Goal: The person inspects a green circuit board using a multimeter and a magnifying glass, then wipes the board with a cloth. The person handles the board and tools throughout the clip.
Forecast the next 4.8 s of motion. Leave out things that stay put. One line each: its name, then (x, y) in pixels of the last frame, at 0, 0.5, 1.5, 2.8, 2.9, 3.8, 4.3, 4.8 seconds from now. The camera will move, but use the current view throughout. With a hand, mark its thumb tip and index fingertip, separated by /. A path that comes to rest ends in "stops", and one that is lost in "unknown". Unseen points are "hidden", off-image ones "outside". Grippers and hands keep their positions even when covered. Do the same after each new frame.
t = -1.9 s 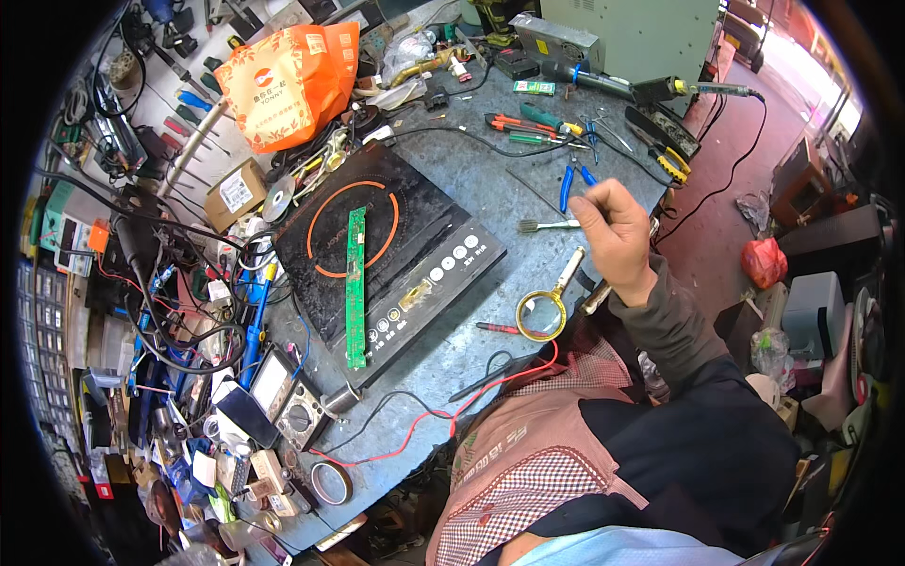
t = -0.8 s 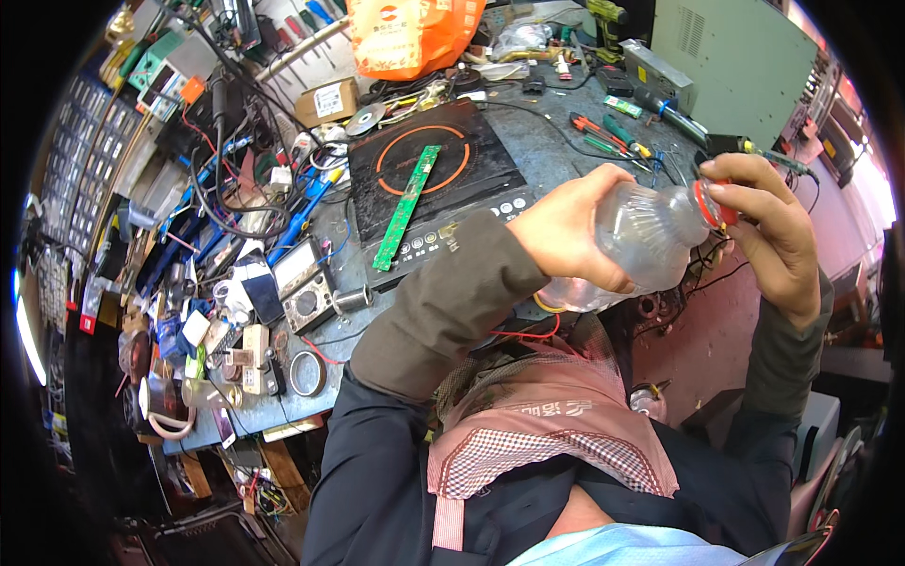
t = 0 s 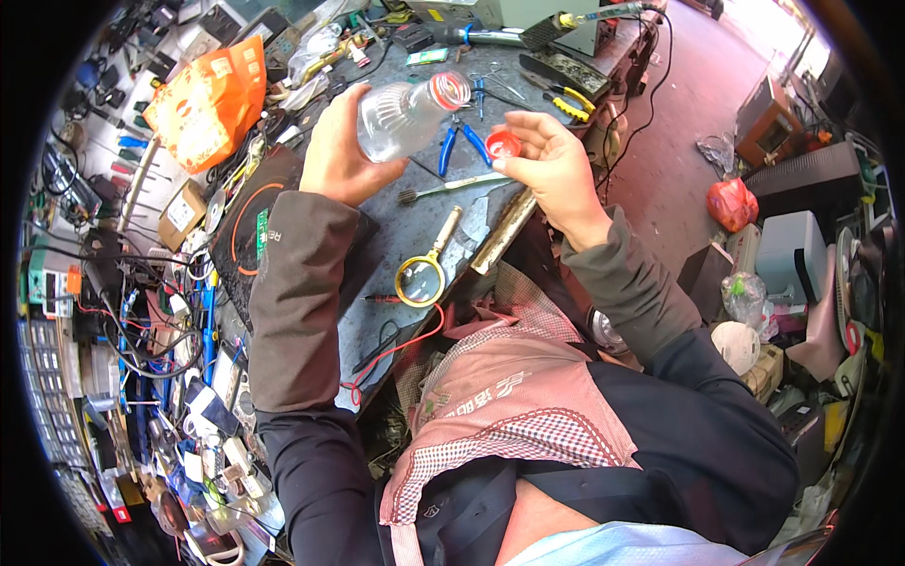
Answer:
clear plastic bottle: (396, 120) (395, 135) (391, 135) (398, 133) (398, 131) (334, 126) (340, 133) (340, 133)
toothbrush: (455, 185) (455, 185) (455, 185) (455, 185) (455, 185) (455, 185) (501, 170) (578, 205)
left hand: (397, 156)/(370, 85) (394, 162)/(393, 92) (393, 162)/(401, 93) (398, 161)/(398, 93) (400, 159)/(394, 90) (348, 118)/(311, 106) (268, 267)/(237, 247) (309, 307)/(288, 290)
right hand: (496, 162)/(504, 118) (488, 157)/(497, 112) (487, 163)/(493, 124) (493, 154)/(497, 117) (494, 152)/(498, 116) (508, 144)/(511, 122) (519, 193)/(526, 180) (584, 229)/(587, 208)

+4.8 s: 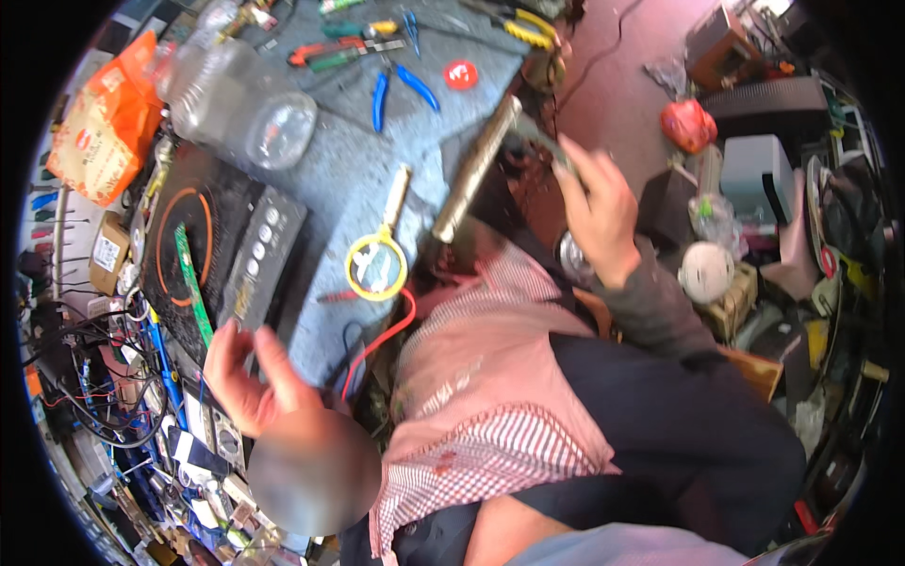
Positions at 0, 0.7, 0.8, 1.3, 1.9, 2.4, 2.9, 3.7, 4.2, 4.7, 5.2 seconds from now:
toothbrush: (549, 144) (528, 230) (520, 216) (467, 188) (467, 142) (571, 104) (567, 123) (510, 73) (502, 71) (508, 67) (474, 162)
yellow magnifying glass: (380, 252) (380, 252) (380, 252) (256, 401) hidden hidden hidden hidden (213, 385) hidden hidden
long green circuit board: (194, 290) (194, 290) (194, 290) (194, 290) (202, 295) (179, 342) (407, 161) (419, 152) (437, 125) (422, 126) (428, 153)
left hand: (254, 334)/(224, 324) (404, 316)/(347, 273) (433, 298)/(374, 246) (292, 409)/(265, 391) (204, 304)/(183, 298) (190, 323)/(176, 305) (420, 165)/(411, 135) (418, 149)/(418, 131) (427, 122)/(428, 110) (415, 134)/(411, 115) (413, 159)/(418, 137)
right hand: (558, 172)/(558, 147) (542, 238)/(535, 228) (530, 229)/(517, 212) (490, 220)/(473, 196) (493, 173)/(486, 159) (550, 121)/(558, 116) (568, 145)/(577, 117) (540, 80)/(531, 73) (530, 84)/(526, 72) (530, 88)/(527, 71) (514, 185)/(501, 158)

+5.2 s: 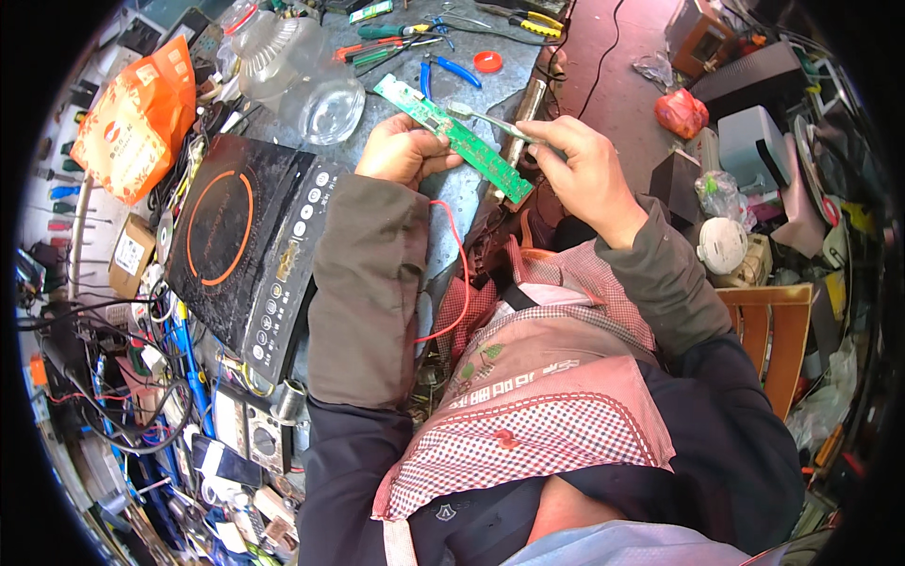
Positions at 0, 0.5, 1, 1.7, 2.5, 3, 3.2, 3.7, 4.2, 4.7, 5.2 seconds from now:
toothbrush: (502, 125) (488, 136) (474, 121) (455, 118) (454, 118) (427, 88) (439, 99) (464, 126) (463, 126) (490, 156) (448, 105)
left hand: (443, 138)/(444, 121) (447, 145)/(449, 127) (444, 146)/(449, 129) (448, 149)/(434, 117) (450, 148)/(414, 107) (446, 148)/(409, 104) (448, 147)/(412, 103) (445, 148)/(410, 105) (444, 147)/(412, 99) (447, 145)/(422, 98) (447, 146)/(415, 102)
right hand: (537, 148)/(522, 125) (528, 154)/(510, 135) (524, 149)/(499, 127) (498, 153)/(476, 122) (482, 148)/(467, 118) (462, 139)/(451, 105) (469, 145)/(457, 110) (494, 160)/(479, 131) (510, 169)/(489, 138) (530, 182)/(505, 151) (481, 149)/(468, 117)

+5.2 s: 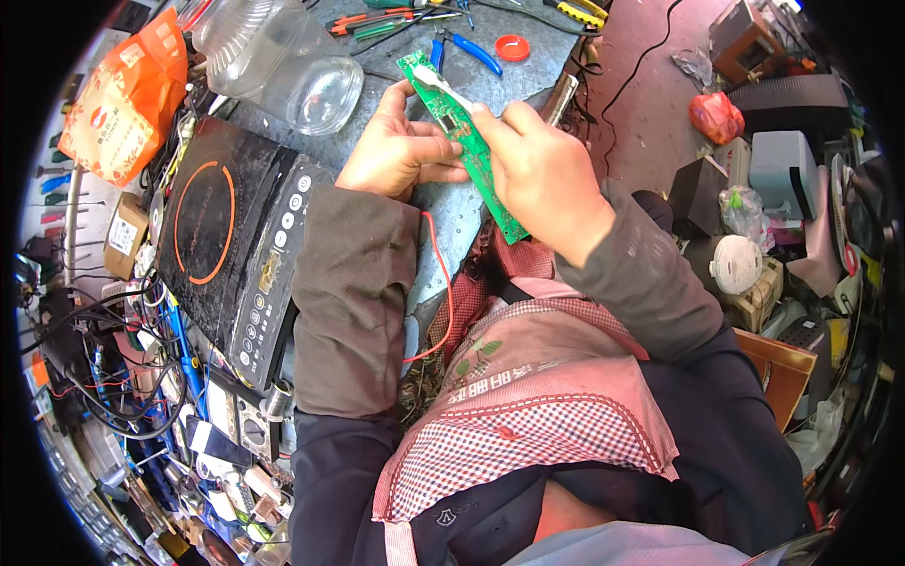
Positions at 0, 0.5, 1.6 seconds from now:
toothbrush: (461, 100) (503, 153) (505, 151)
right hand: (495, 156)/(483, 118) (533, 198)/(516, 159) (545, 196)/(524, 163)

